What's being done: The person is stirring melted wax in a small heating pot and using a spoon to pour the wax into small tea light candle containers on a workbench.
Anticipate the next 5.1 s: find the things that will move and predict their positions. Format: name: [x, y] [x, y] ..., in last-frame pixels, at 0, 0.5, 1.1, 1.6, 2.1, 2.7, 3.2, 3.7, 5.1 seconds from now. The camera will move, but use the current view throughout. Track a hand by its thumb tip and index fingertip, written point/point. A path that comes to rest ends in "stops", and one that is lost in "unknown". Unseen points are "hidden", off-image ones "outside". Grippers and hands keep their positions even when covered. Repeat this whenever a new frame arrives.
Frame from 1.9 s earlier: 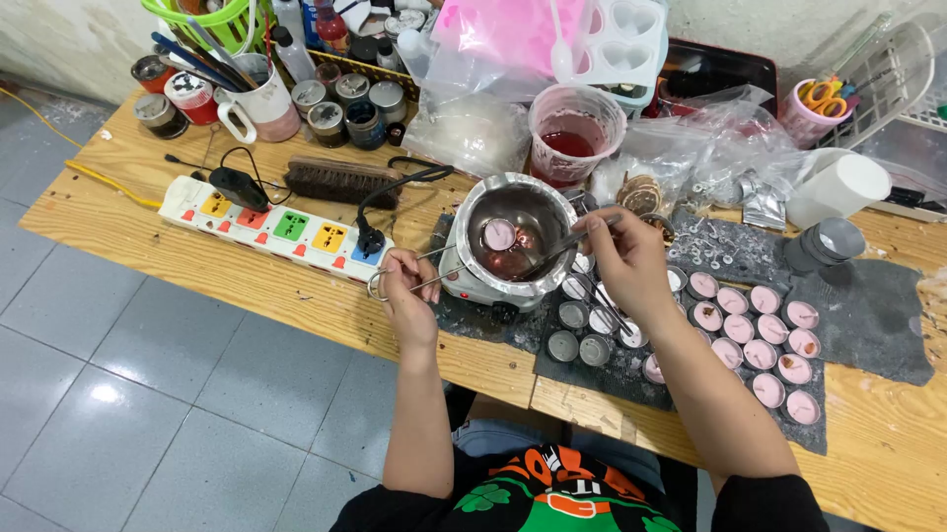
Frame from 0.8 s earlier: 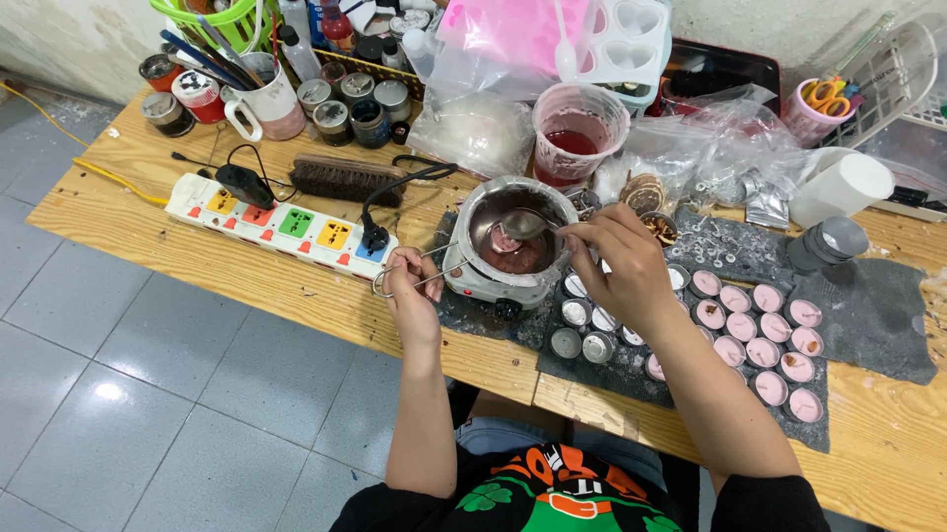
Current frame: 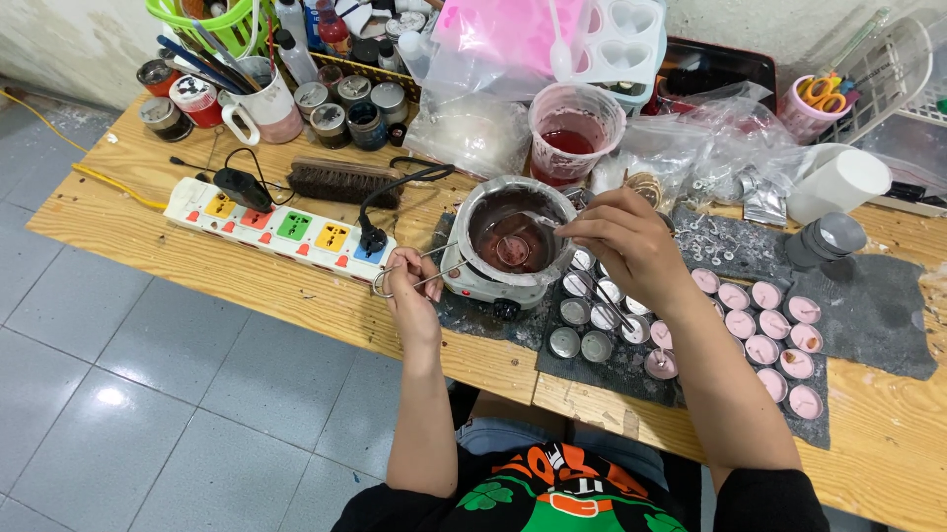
metal spoon: [546, 223] [547, 230] [549, 244] [546, 232] [528, 243] [542, 229] [541, 235] [543, 241] [531, 237]
left hand: [397, 259]/[417, 266] [398, 259]/[419, 268] [398, 259]/[417, 266] [394, 259]/[415, 266] [385, 261]/[405, 267] [387, 262]/[406, 269] [417, 289]/[430, 288] [452, 329]/[473, 303] [452, 289]/[438, 262]
right hand: [575, 243]/[564, 231] [578, 252]/[565, 240] [572, 263]/[556, 248] [570, 245]/[562, 234] [556, 259]/[538, 244] [566, 246]/[562, 237] [561, 251]/[558, 241] [559, 258]/[554, 246] [562, 254]/[550, 242]

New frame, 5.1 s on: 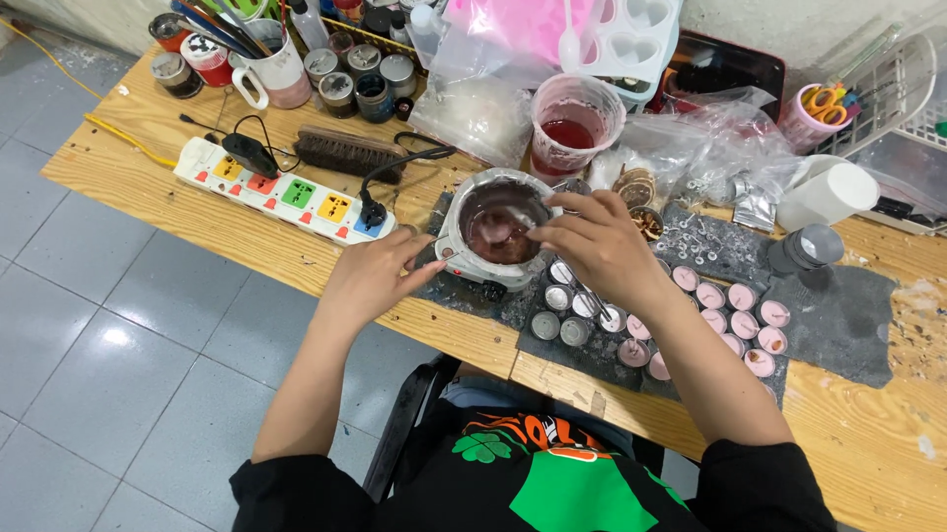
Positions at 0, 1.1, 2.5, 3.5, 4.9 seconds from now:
metal spoon: [522, 225] [538, 230] [505, 214] [533, 213] [538, 231]
right hand: [551, 244]/[541, 231] [551, 258]/[546, 245] [515, 241]/[521, 232] [556, 249]/[551, 233] [577, 219]/[565, 225]

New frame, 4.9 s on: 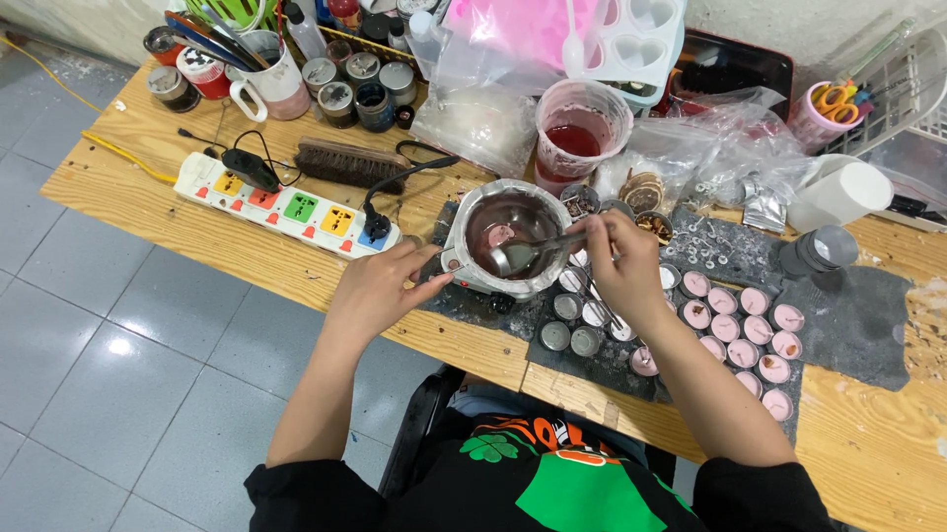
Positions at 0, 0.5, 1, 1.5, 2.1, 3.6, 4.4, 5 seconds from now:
metal spoon: [547, 247] [574, 219] [557, 242] [545, 239] stops
metal tweezers: [601, 303] [601, 303] [601, 303] [602, 299] [513, 245] [605, 254] [602, 246] [677, 320]
aluminium tea light cup: hidden [500, 260] [500, 260] [500, 260] hidden [558, 247] [556, 243] [645, 324]
pink wax piece with wick: [499, 235] [527, 234] [490, 224] stops
right hand: [585, 226]/[572, 232] [639, 202]/[615, 211] [600, 240]/[596, 224] [598, 299]/[612, 296] [535, 237]/[525, 232] [626, 269]/[633, 263] [621, 254]/[625, 248] [710, 323]/[703, 308]

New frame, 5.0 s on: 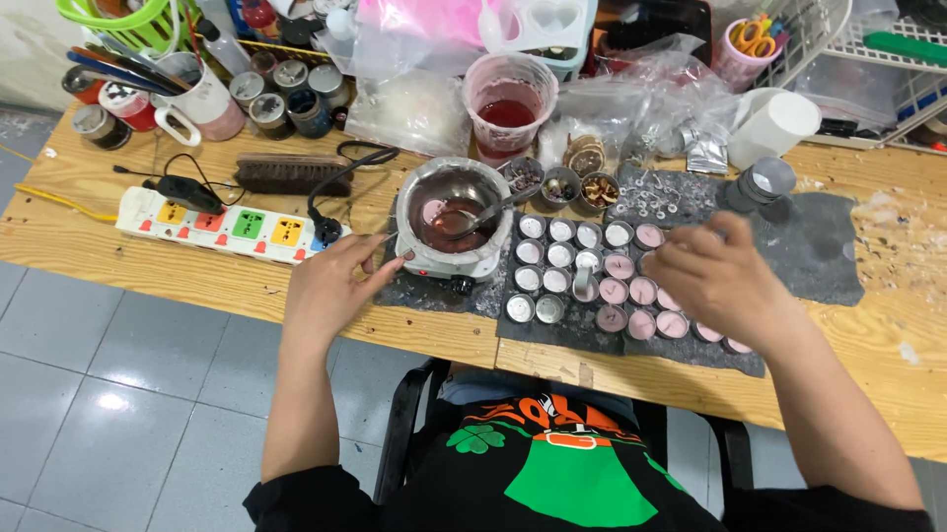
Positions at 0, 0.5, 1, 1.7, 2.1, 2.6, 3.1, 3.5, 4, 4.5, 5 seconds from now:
metal spoon: [487, 213] [487, 213] [487, 213] [487, 213] [487, 213] [485, 193] [477, 172] [472, 193] [462, 201] [461, 200] [471, 199]
metal tweezers: [624, 276] [609, 294] [610, 296] [575, 258] [542, 276] stops
aluminium tea light cup: [584, 284] [581, 312] [583, 313] [562, 331] stops
right hand: [658, 275]/[649, 262] [643, 301]/[621, 290] [641, 315]/[628, 305] [578, 273]/[589, 269] [548, 245]/[560, 210] [512, 183]/[506, 186] [521, 181]/[510, 175] [499, 204]/[494, 198] [489, 215]/[482, 208] [488, 222]/[482, 212] [500, 209]/[494, 204]

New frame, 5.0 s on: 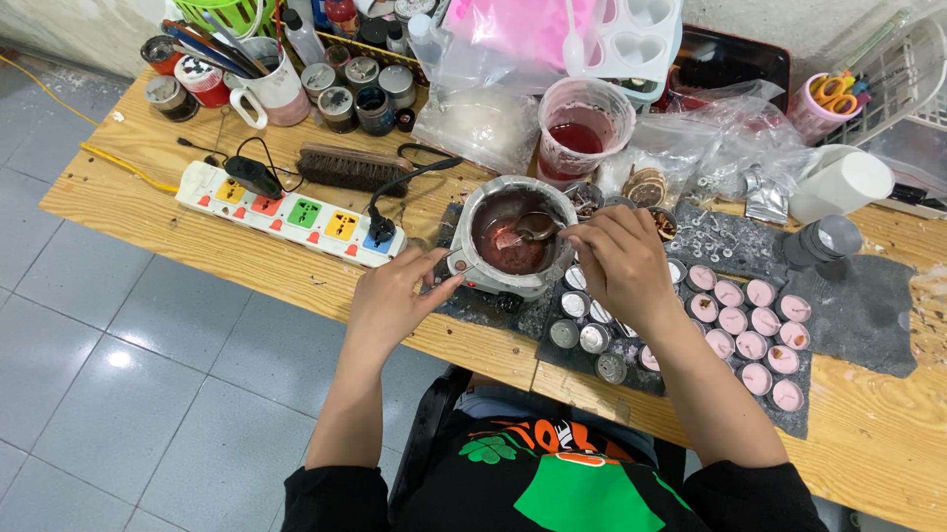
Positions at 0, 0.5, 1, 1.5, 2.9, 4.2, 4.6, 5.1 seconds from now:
metal spoon: [555, 228] [549, 231] [530, 246] [561, 210] [548, 223] [558, 234] [557, 240] [550, 255]
right hand: [572, 238]/[568, 233] [568, 237]/[566, 233] [548, 272]/[536, 254] [574, 219]/[572, 215] [573, 236]/[568, 231] [581, 255]/[575, 244] [577, 263]/[567, 250] [585, 251]/[574, 250]

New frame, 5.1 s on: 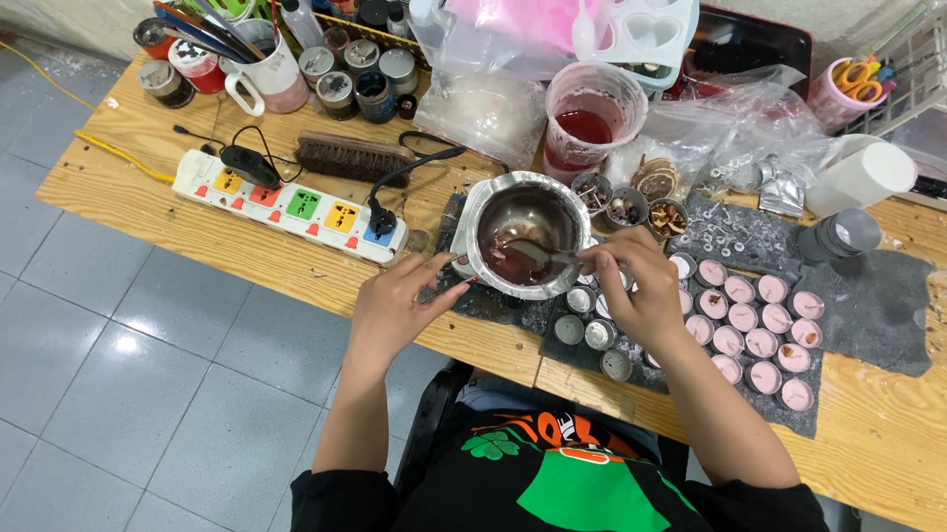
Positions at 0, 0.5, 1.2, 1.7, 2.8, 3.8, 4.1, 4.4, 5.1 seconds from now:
metal spoon: [559, 259] [569, 255] [567, 265] [573, 266] [589, 242] [828, 259] [838, 242] [690, 234] [567, 228]
right hand: [596, 256]/[584, 254] [622, 242]/[601, 245] [622, 287]/[610, 283] [635, 283]/[615, 281] [670, 234]/[641, 236] [876, 277]/[858, 273] [853, 271]/[846, 262] [785, 265]/[751, 268] [617, 300]/[640, 293]

